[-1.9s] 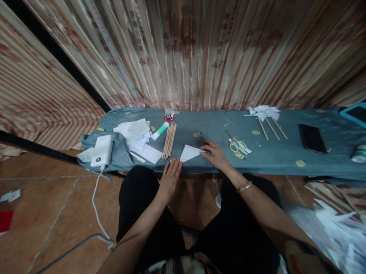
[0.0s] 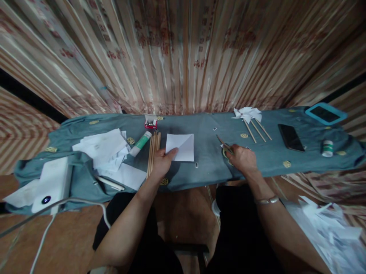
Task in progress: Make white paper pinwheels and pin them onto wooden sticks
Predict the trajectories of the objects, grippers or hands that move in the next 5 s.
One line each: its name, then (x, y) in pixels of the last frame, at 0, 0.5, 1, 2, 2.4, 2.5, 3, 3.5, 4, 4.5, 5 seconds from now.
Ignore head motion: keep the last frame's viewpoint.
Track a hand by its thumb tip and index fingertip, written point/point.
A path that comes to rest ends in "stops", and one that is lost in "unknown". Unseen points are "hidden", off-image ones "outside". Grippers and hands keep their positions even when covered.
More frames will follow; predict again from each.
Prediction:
white paper square: (180, 147) (176, 143) (174, 141) (177, 144) (177, 144) (177, 144) (178, 145) stops
scissors with pale green handles: (225, 148) (215, 150) (196, 168) stops
left hand: (178, 148)/(176, 149) (173, 144)/(172, 144) (171, 142)/(170, 143) (175, 145)/(174, 144) (175, 145)/(174, 145) (175, 146)/(174, 145) (177, 147)/(175, 147) (178, 149)/(177, 149) stops
right hand: (228, 152)/(230, 151) (217, 154)/(213, 155) (196, 176)/(189, 169) stops

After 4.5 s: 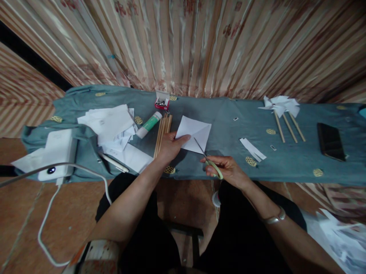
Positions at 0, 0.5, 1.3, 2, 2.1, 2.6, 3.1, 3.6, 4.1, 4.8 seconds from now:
white paper square: (193, 134) (193, 134) (202, 152) (204, 135) (199, 137) (186, 129) (184, 127) (186, 129) stops
scissors with pale green handles: (207, 160) (207, 159) (233, 142) (225, 136) (221, 138) (209, 150) (201, 163) stops
left hand: (190, 137)/(189, 137) (192, 137)/(189, 137) (196, 150)/(193, 152) (204, 146)/(200, 137) (205, 148)/(199, 141) (190, 133)/(185, 130) (189, 131)/(183, 129) (191, 133)/(185, 132) stops
right hand: (205, 170)/(200, 162) (204, 171)/(200, 163) (220, 153)/(224, 138) (212, 144)/(217, 135) (208, 145)/(213, 136) (201, 155)/(201, 151) (197, 169)/(195, 170) (196, 170)/(194, 168) stops

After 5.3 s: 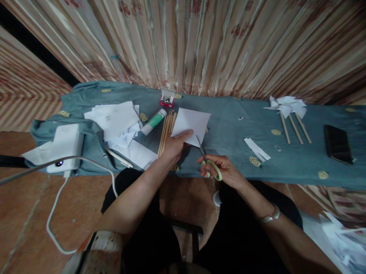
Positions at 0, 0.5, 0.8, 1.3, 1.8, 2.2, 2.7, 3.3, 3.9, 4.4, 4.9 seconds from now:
white paper square: (190, 126) (190, 126) (190, 126) (192, 128) (194, 129) (195, 130) (195, 129) (192, 129) (199, 133) (210, 150) (203, 137)
scissors with pale green handles: (206, 160) (206, 160) (206, 160) (206, 159) (206, 158) (206, 159) (206, 158) (206, 158) (233, 142) (232, 142) (225, 145)
left hand: (196, 131)/(189, 128) (195, 131)/(188, 129) (196, 133)/(189, 131) (196, 135)/(191, 132) (196, 136)/(192, 132) (196, 137)/(193, 136) (196, 137)/(192, 134) (196, 135)/(191, 132) (198, 138)/(195, 137) (202, 152)/(202, 153) (198, 138)/(194, 135)
right hand: (201, 167)/(197, 166) (201, 167)/(198, 166) (201, 166)/(199, 166) (200, 167)/(198, 165) (200, 167)/(199, 165) (199, 166)/(198, 164) (200, 166)/(199, 165) (200, 166)/(200, 166) (229, 148)/(222, 145) (218, 150)/(220, 144) (213, 151)/(214, 149)

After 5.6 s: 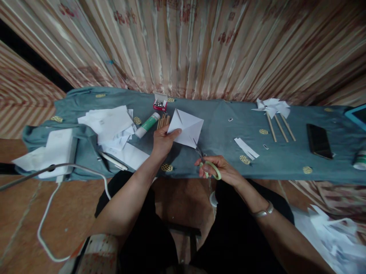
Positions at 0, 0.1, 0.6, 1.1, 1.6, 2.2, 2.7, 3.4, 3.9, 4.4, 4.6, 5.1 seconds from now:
white paper square: (186, 128) (187, 129) (188, 130) (189, 131) (190, 132) (192, 135) (191, 134) (191, 134) (187, 129) (201, 156) (202, 149) (198, 138)
scissors with pale green handles: (204, 161) (204, 161) (203, 161) (203, 160) (203, 160) (203, 159) (203, 159) (203, 159) (218, 157) (223, 146) (222, 145) (220, 138)
left hand: (182, 130)/(180, 128) (183, 131)/(181, 129) (184, 132)/(182, 130) (185, 133)/(183, 130) (186, 134)/(184, 131) (188, 136)/(186, 135) (187, 136)/(185, 133) (187, 136)/(185, 133) (184, 132)/(181, 129) (199, 154)/(196, 151) (196, 143)/(189, 130) (201, 149)/(198, 144)
right hand: (200, 168)/(195, 168) (199, 169)/(195, 167) (199, 169)/(195, 167) (198, 167)/(195, 166) (198, 167)/(196, 165) (196, 167)/(196, 165) (196, 167)/(196, 165) (196, 167)/(195, 164) (214, 161)/(210, 161) (212, 156)/(214, 145) (211, 154)/(213, 146) (206, 143)/(210, 137)

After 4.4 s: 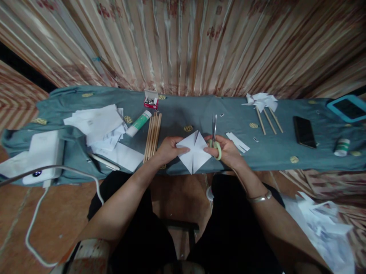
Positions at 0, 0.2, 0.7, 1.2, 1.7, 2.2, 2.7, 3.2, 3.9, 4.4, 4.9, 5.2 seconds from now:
white paper square: (194, 151) (195, 145) (190, 134) (186, 132) (175, 122) (180, 125) (180, 125) (183, 128) stops
scissors with pale green handles: (214, 141) (213, 140) (211, 134) (202, 138) (196, 157) (195, 155) stops
left hand: (191, 150)/(188, 148) (188, 139)/(181, 127) (193, 145)/(190, 140) (181, 133)/(179, 133) (172, 125)/(171, 126) (177, 129)/(175, 129) (177, 129)/(175, 128) (180, 131)/(178, 131) stops
right hand: (204, 151)/(206, 141) (203, 149)/(205, 141) (198, 139)/(202, 133) (191, 143)/(194, 139) (191, 162)/(189, 162) (192, 160)/(189, 161) stops

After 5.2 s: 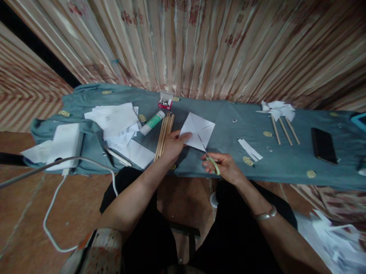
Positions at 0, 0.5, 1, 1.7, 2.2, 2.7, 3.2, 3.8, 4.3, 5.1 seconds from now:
white paper square: (197, 131) (194, 128) (202, 140) (198, 141) stops
scissors with pale green handles: (208, 157) (223, 159) (254, 145) (243, 143) (243, 144) (243, 144) (248, 145) stops
green and white glue stick: (153, 122) (153, 122) (153, 122) (156, 117) (155, 122) (161, 121) (213, 146) (222, 135) (222, 132) (218, 129)
white glue stick cap: (145, 129) (145, 129) (145, 129) hidden hidden hidden (195, 150) (178, 133) (183, 132) (181, 131)
left hand: (193, 134)/(191, 134) (192, 131)/(188, 131) (197, 144)/(198, 141) (162, 129)/(161, 118) (150, 132)/(154, 120) (160, 129)/(162, 119) (204, 155)/(201, 148) (180, 135)/(181, 127) (183, 135)/(185, 127) (202, 163)/(203, 148)
right hand: (202, 164)/(201, 161) (217, 162)/(222, 156) (251, 149)/(260, 145) (249, 150)/(250, 150) (245, 145)/(248, 148) (239, 143)/(236, 141) (211, 148)/(207, 142) (221, 135)/(219, 136) (219, 132)/(218, 135) (206, 136)/(209, 133)

